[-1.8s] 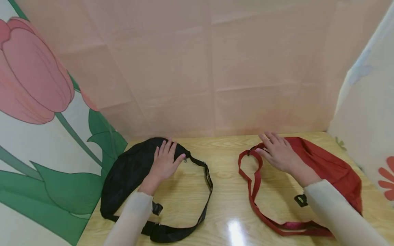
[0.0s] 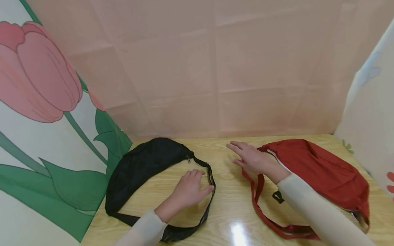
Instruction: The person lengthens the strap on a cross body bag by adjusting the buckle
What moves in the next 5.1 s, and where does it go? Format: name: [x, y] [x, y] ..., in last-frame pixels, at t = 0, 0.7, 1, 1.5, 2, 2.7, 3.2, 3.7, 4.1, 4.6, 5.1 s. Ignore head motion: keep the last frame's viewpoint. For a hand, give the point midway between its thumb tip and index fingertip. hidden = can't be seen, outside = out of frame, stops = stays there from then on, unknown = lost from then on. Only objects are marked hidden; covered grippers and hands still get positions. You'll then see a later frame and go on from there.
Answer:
left hand: [216, 180] [220, 192] [218, 199] [204, 188] [187, 176] [173, 173] [171, 171] [169, 168] [166, 171] [175, 176] [185, 172]
right hand: [237, 154] [224, 158] [218, 162] [215, 169] [206, 169] [196, 165] [193, 172] [189, 171] [189, 167] [190, 166] [192, 166]

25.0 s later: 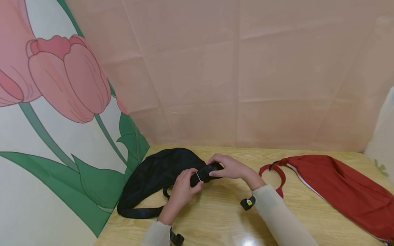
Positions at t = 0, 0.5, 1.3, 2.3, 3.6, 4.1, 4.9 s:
right hand: [215, 170] [210, 178] [214, 171] [212, 173] [210, 174] [211, 174] [211, 169]

